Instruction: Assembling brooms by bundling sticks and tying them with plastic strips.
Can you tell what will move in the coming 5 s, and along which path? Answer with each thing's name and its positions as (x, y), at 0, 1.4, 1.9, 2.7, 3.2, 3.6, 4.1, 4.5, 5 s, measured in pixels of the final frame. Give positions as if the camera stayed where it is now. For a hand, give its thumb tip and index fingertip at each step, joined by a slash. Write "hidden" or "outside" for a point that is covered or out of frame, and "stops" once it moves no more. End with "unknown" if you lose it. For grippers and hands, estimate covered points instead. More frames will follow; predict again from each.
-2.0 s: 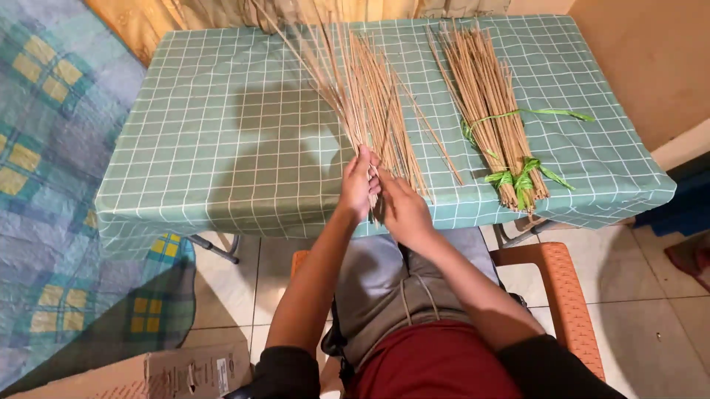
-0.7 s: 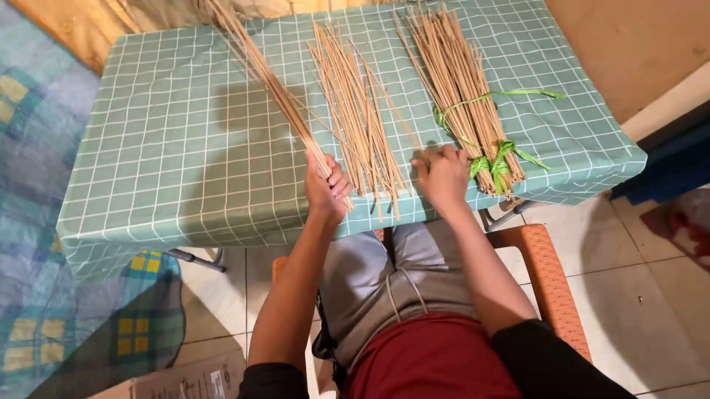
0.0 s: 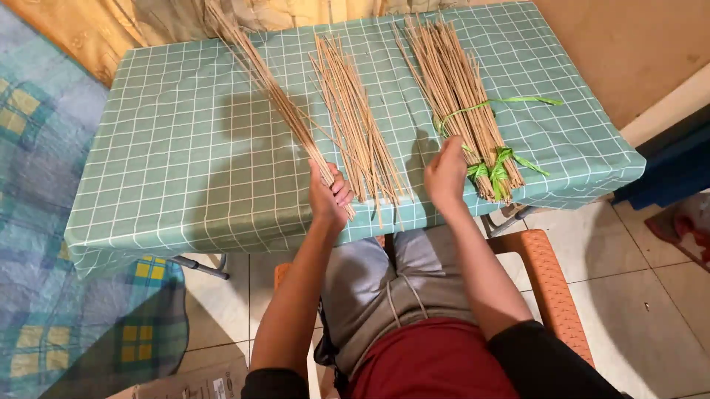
fanned bunch of broom sticks: (286, 109) (283, 109) (285, 108) (291, 113) (282, 118) (272, 110) stops
thin broom stick: hidden hidden hidden hidden hidden hidden (382, 118) (420, 102) (395, 98)
left hand: (308, 160)/(335, 172) (305, 167)/(337, 174) (307, 165)/(336, 175) (321, 159)/(340, 174) (326, 165)/(349, 178) (303, 164)/(334, 173) stops
right hand: (439, 159)/(443, 148) (394, 169)/(400, 147) (395, 174)/(400, 171) (348, 198)/(345, 193) (367, 199)/(365, 197) (391, 182)/(407, 170) (414, 168)/(415, 167) (431, 157)/(430, 160) (415, 168)/(410, 170)

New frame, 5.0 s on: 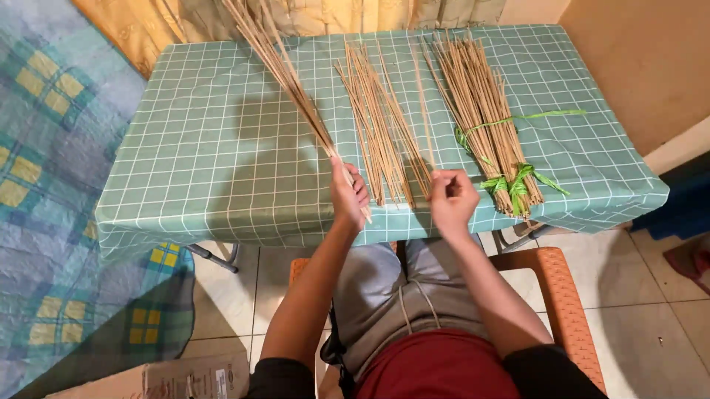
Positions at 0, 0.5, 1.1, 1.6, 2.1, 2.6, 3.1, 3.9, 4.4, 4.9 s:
fanned bunch of broom sticks: (305, 105) (301, 112) (294, 136) (306, 119) (310, 115) (309, 107) (308, 111) (275, 134) (265, 141) (276, 129)
few thin broom sticks: (405, 124) (405, 124) (405, 124) (405, 124) (406, 124) (429, 97) hidden hidden hidden hidden
left hand: (331, 158)/(354, 172) (351, 157)/(362, 169) (378, 171)/(370, 202) (320, 158)/(352, 183) (325, 161)/(357, 186) (327, 162)/(357, 185) (347, 156)/(362, 183) (339, 158)/(342, 187) (362, 175)/(356, 201) (350, 156)/(358, 191)
right hand: (436, 174)/(432, 177) (375, 207)/(374, 206) (431, 188)/(409, 188) (420, 182)/(437, 166) (438, 185)/(446, 184) (453, 173)/(449, 166) (374, 214)/(371, 210) (378, 213)/(376, 204) (440, 193)/(421, 181) (381, 204)/(380, 186)

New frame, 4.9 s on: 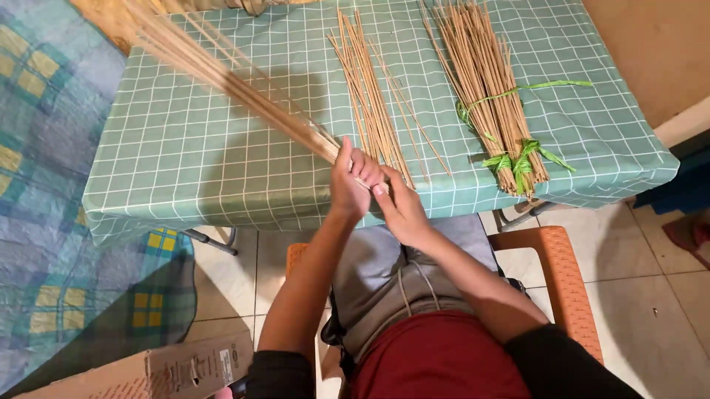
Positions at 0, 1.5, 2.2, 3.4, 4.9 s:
fanned bunch of broom sticks: (264, 109) (356, 88) (353, 91) (328, 95) (307, 101)
thin broom stick: (417, 120) (417, 120) (417, 120) (437, 80) hidden
left hand: (344, 137)/(354, 174) (362, 142)/(384, 135) (359, 143)/(380, 147) (337, 140)/(357, 143) (317, 142)/(350, 154)
right hand: (379, 187)/(377, 168) (381, 189)/(381, 212) (379, 197)/(378, 215) (462, 152)/(460, 149) (406, 180)/(423, 167)

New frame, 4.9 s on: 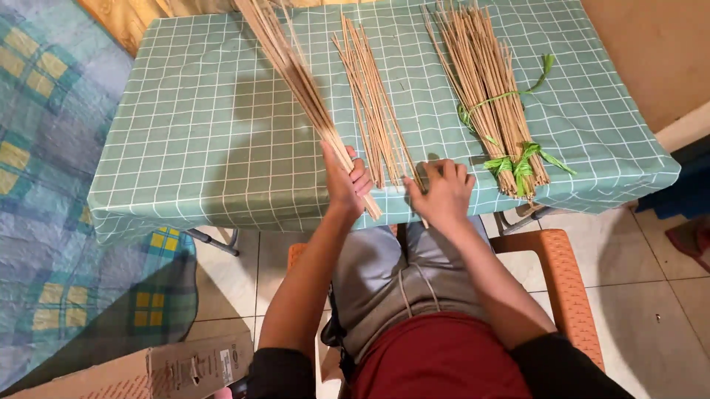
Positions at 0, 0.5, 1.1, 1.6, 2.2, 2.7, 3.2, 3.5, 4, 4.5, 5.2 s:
fanned bunch of broom sticks: (311, 102) (318, 104) (325, 105) (332, 99) (332, 101) (341, 101) (318, 100) (327, 104) (326, 104) (343, 98) (325, 104)
few thin broom sticks: (399, 133) (401, 108) hidden hidden hidden hidden hidden hidden hidden hidden hidden
thin broom stick: hidden hidden (420, 136) (420, 136) (420, 136) (420, 136) (420, 136) (415, 131) (399, 95) hidden hidden
left hand: (320, 142)/(352, 155) (327, 144)/(358, 158) (344, 138)/(365, 155) (357, 146)/(374, 172) (328, 136)/(355, 164) (335, 138)/(364, 163) (318, 136)/(351, 152) (326, 139)/(357, 158) (328, 141)/(363, 156) (370, 144)/(372, 162) (353, 141)/(359, 159)
right hand: (408, 181)/(425, 168) (440, 169)/(447, 174) (424, 181)/(419, 182) (376, 216)/(384, 218) (370, 229)/(367, 208) (373, 226)/(371, 211) (420, 177)/(423, 160) (446, 186)/(445, 164) (437, 172)/(439, 145) (374, 199)/(370, 185) (405, 160)/(410, 162)

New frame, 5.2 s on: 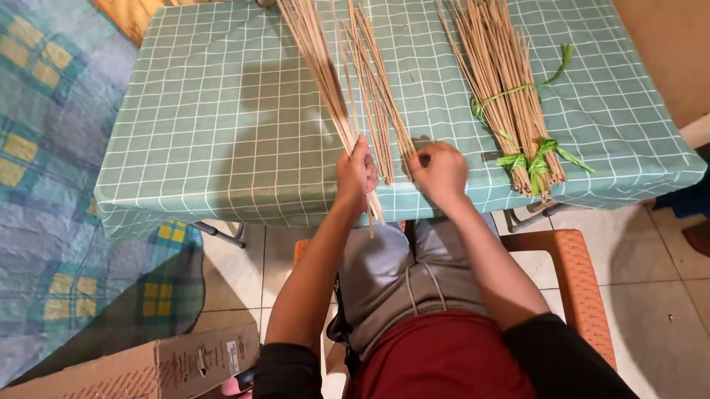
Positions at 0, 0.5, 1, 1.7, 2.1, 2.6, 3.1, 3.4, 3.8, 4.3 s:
fanned bunch of broom sticks: (332, 98) (327, 99) (325, 98) (281, 96) (292, 84) (306, 71) (305, 85) (303, 90) (310, 86) (323, 74)
few thin broom sticks: (390, 100) (417, 77) hidden hidden hidden hidden hidden hidden hidden hidden
few thin broom sticks: hidden (390, 106) (390, 106) (390, 106) (390, 106) (390, 106) (392, 96) (401, 87) (433, 62) hidden
left hand: (361, 137)/(367, 155) (364, 137)/(363, 158) (364, 136)/(365, 156) (316, 129)/(334, 149) (336, 131)/(351, 152) (346, 133)/(359, 155) (348, 138)/(357, 158) (346, 140)/(353, 160) (357, 138)/(360, 156) (365, 139)/(372, 157)
right hand: (414, 157)/(419, 158) (448, 150)/(442, 154) (382, 202)/(380, 205) (371, 227)/(368, 203) (372, 231)/(374, 207) (391, 189)/(389, 189) (424, 158)/(428, 161) (441, 149)/(445, 154) (466, 158)/(459, 159) (391, 213)/(389, 217)

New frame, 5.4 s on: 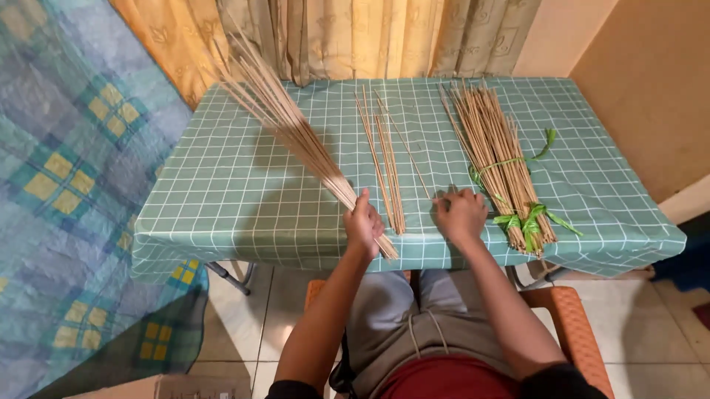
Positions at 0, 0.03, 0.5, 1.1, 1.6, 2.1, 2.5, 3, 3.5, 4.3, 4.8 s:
fanned bunch of broom sticks: (304, 144) (305, 146) (306, 150) (308, 149) (310, 149) (312, 150) (313, 151) (313, 149) (363, 138) (322, 153) (326, 159)
small bunch of loose sticks: (386, 164) (386, 164) (386, 164) (382, 153) (394, 151) (394, 151) (399, 150) (418, 139) hidden hidden hidden
left hand: (365, 190)/(366, 217) (366, 190)/(366, 217) (364, 191)/(363, 215) (365, 191)/(366, 215) (368, 192)/(368, 214) (368, 191)/(368, 214) (368, 193)/(367, 214) (365, 188)/(366, 212) (407, 173)/(400, 188) (361, 162)/(379, 182) (370, 167)/(381, 193)
right hand: (437, 202)/(444, 200) (439, 202)/(445, 201) (430, 192)/(434, 193) (395, 209)/(409, 207) (425, 207)/(435, 202) (431, 205)/(436, 204) (434, 206)/(443, 203) (438, 203)/(438, 193) (410, 229)/(404, 226) (450, 207)/(449, 217) (506, 210)/(467, 210)

